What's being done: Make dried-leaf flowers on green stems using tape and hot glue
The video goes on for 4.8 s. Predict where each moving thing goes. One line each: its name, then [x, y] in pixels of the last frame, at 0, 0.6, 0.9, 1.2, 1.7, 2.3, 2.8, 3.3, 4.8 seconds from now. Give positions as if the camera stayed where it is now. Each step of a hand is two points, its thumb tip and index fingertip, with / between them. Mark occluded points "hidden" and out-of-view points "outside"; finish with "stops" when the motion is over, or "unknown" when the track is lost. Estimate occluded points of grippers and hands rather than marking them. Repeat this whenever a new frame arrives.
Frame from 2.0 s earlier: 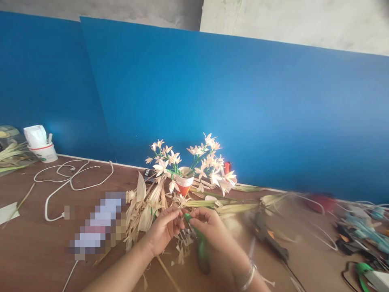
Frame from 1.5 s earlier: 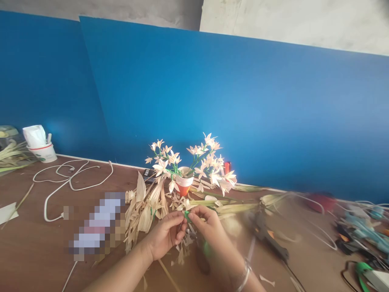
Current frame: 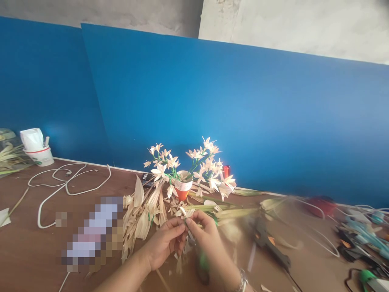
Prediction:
strip of green floral tape: [202, 258] [200, 258] [199, 260] [200, 261] hidden hidden hidden [187, 230] [184, 227]
left hand: [187, 225]/[185, 231] [188, 225]/[188, 231] [189, 226]/[191, 229] [190, 224]/[191, 224] [184, 219]/[185, 223] [183, 223]/[187, 226] [190, 227]/[194, 233] [189, 221]/[188, 227] [184, 218]/[183, 225]
right hand: [186, 219]/[189, 224] [191, 217]/[197, 203] [191, 218]/[194, 209] [191, 217]/[194, 209] [192, 218]/[197, 210] [190, 221]/[186, 229] [192, 221]/[191, 232] [190, 221]/[193, 232] [184, 223]/[187, 229]

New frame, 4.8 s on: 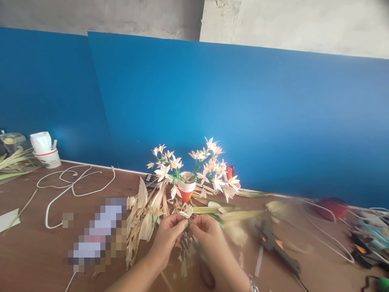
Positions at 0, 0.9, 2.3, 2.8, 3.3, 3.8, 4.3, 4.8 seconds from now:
small dried-leaf flower on a stem: [188, 214] [188, 215] [184, 213] [184, 213] [186, 215] [192, 220] stops
strip of green floral tape: [188, 229] [193, 240] [186, 242] [184, 241] [186, 243] [186, 240] [187, 239] [185, 231]
left hand: [188, 220]/[187, 227] [190, 221]/[187, 227] [190, 221]/[188, 224] [188, 219]/[188, 225] [191, 221]/[189, 227] [195, 226]/[194, 233] [193, 226]/[191, 234] [199, 235]/[195, 236]
right hand: [189, 225]/[191, 231] [190, 226]/[195, 232] [190, 223]/[189, 228] [189, 223]/[189, 226] [192, 221]/[191, 223] [193, 226]/[193, 226] [193, 226]/[196, 230] [193, 228]/[199, 231]

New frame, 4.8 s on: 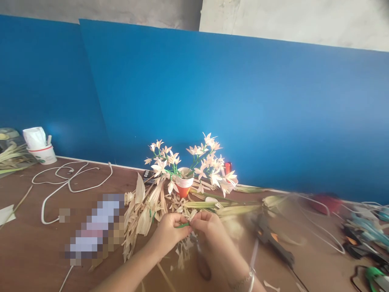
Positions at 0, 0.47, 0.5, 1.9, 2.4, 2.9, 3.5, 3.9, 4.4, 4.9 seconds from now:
strip of green floral tape: [182, 225] [185, 237] [185, 237] [182, 240] [185, 242] [185, 241] [181, 237] [180, 238] [184, 224] [182, 227]
left hand: [196, 228]/[192, 229] [194, 227]/[190, 230] [193, 227]/[190, 230] [191, 226]/[188, 228] [194, 234]/[192, 235] [193, 232]/[185, 235] [190, 229]/[186, 230] stops
right hand: [190, 222]/[196, 225] [192, 223]/[197, 227] [192, 223]/[197, 227] [191, 218]/[194, 225] [194, 227]/[197, 232] [195, 229]/[198, 234] [190, 225]/[201, 232] [189, 227]/[205, 234] [188, 224]/[196, 229] [188, 223]/[198, 229]

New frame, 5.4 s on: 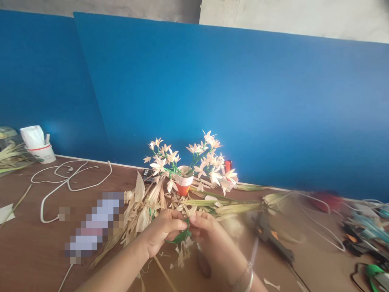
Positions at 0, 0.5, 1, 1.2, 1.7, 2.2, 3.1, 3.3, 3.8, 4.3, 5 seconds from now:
strip of green floral tape: [181, 236] [186, 242] [187, 244] [184, 243] [180, 242] [182, 239] [184, 236] [184, 236] [184, 237] [182, 244] [183, 243]
left hand: [188, 225]/[183, 227] [189, 235]/[182, 230] [189, 238]/[177, 235] [191, 231]/[183, 233] [194, 223]/[187, 223] [191, 224]/[187, 225] [188, 225]/[187, 231] [189, 226]/[187, 230] [191, 225]/[188, 229] [190, 223]/[186, 225] [191, 224]/[184, 225]
right hand: [190, 218]/[197, 227] [194, 227]/[194, 234] [192, 230]/[191, 232] [191, 225]/[193, 228] [189, 217]/[193, 225] [187, 218]/[191, 224] [188, 220]/[193, 224] [188, 220]/[194, 225] [187, 219]/[191, 223] [192, 216]/[191, 220] [190, 216]/[196, 224]

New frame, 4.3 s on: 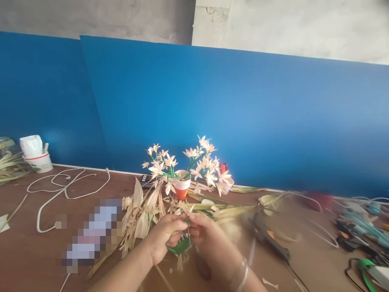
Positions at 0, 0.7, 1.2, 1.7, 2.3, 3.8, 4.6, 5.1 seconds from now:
small dried-leaf flower on a stem: [188, 212] [188, 212] [185, 213] [187, 213] [187, 211] [179, 207] [177, 208] [184, 209]
strip of green floral tape: [181, 246] [182, 244] [183, 245] [182, 243] [183, 236] [180, 240] [182, 248] [184, 246]
left hand: [188, 224]/[184, 226] [189, 225]/[183, 227] [191, 223]/[185, 225] [189, 224]/[186, 225] [191, 223]/[188, 226] [182, 213]/[185, 217] [184, 214]/[183, 221] [190, 219]/[190, 226]
right hand: [190, 217]/[189, 221] [188, 218]/[194, 225] [185, 219]/[189, 223] [187, 219]/[192, 224] [187, 217]/[192, 224] [184, 219]/[186, 222] [181, 219]/[184, 224] [186, 217]/[185, 219]

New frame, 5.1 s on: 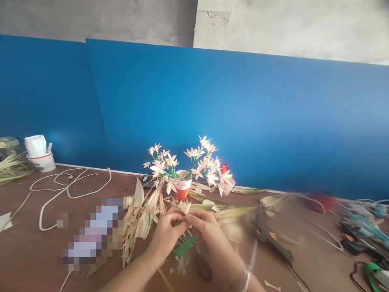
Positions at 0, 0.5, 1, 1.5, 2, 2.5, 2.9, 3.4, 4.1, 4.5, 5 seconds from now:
small dried-leaf flower on a stem: [185, 209] [193, 215] [194, 213] [194, 212] [195, 211] [194, 211] [193, 214] stops
left hand: [191, 219]/[191, 226] [197, 226]/[195, 228] [193, 226]/[190, 230] [192, 227]/[190, 230] [196, 229]/[194, 229] [198, 234]/[192, 231] [194, 238]/[190, 235] [195, 224]/[191, 230] [193, 225]/[189, 227] [191, 226]/[187, 229] [190, 228]/[186, 231]
right hand: [187, 216]/[186, 219] [190, 220]/[198, 230] [193, 219]/[199, 228] [192, 219]/[195, 225] [193, 218]/[196, 226] [193, 217]/[196, 226] [192, 220]/[199, 229] [192, 218]/[202, 228] [189, 220]/[197, 228] stops

